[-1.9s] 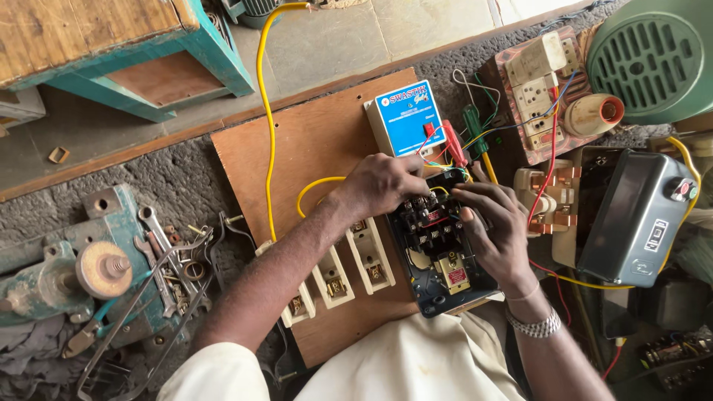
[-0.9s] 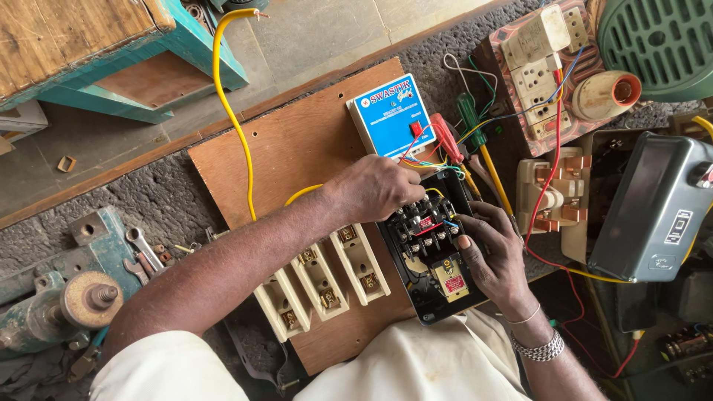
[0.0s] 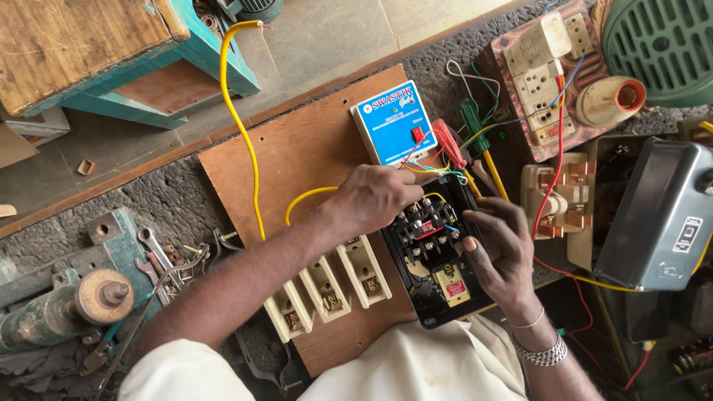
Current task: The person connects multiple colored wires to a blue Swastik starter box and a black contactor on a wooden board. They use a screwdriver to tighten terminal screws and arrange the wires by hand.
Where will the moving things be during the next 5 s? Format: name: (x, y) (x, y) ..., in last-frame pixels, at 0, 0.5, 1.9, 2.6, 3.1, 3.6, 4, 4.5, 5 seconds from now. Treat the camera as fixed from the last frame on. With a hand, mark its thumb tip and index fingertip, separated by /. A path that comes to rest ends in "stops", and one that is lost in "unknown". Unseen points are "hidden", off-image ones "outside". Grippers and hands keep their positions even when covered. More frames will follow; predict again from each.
black contactor box: (441, 252) (440, 242) (437, 237) (443, 243) (435, 239) (446, 239) (438, 237) (435, 232) (434, 231)
left hand: (411, 184)/(410, 195) (394, 237)/(394, 182) (407, 262)/(391, 177) (413, 250)/(402, 172) (422, 242)/(409, 176) (435, 241)/(423, 169) (401, 245)/(395, 175) (405, 247)/(403, 173) (417, 239)/(422, 173)
right hand: (463, 237)/(468, 211) (421, 224)/(445, 156) (426, 237)/(444, 151) (426, 247)/(438, 163) (422, 236)/(423, 171) (429, 236)/(428, 170) (433, 238)/(426, 178) (439, 236)/(430, 178) (450, 211)/(433, 171)

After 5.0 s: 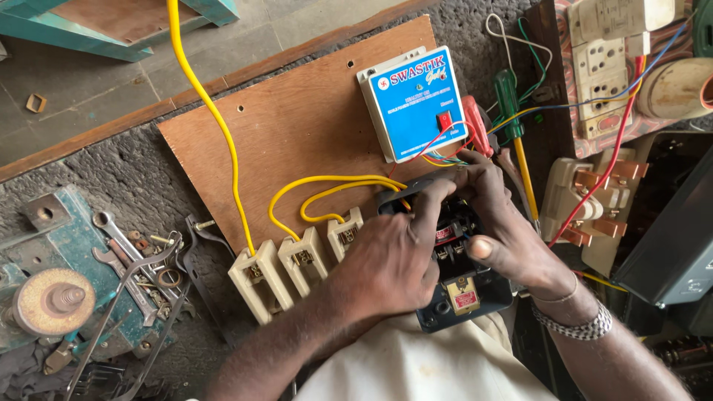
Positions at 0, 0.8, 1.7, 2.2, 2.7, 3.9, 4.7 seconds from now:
black contactor box: (451, 254) (444, 265) stops
left hand: (427, 254)/(441, 179) (418, 231)/(434, 142) (424, 198)/(413, 202) (423, 200)/(414, 203) (431, 189)/(401, 201) (428, 193)/(411, 208) (425, 195)/(414, 204)
right hand: (482, 252)/(453, 173) (450, 212)/(442, 169) (446, 212)/(441, 173) (467, 239)/(450, 172) (465, 236)/(453, 173) (468, 231)/(455, 166) (473, 239)/(456, 164)

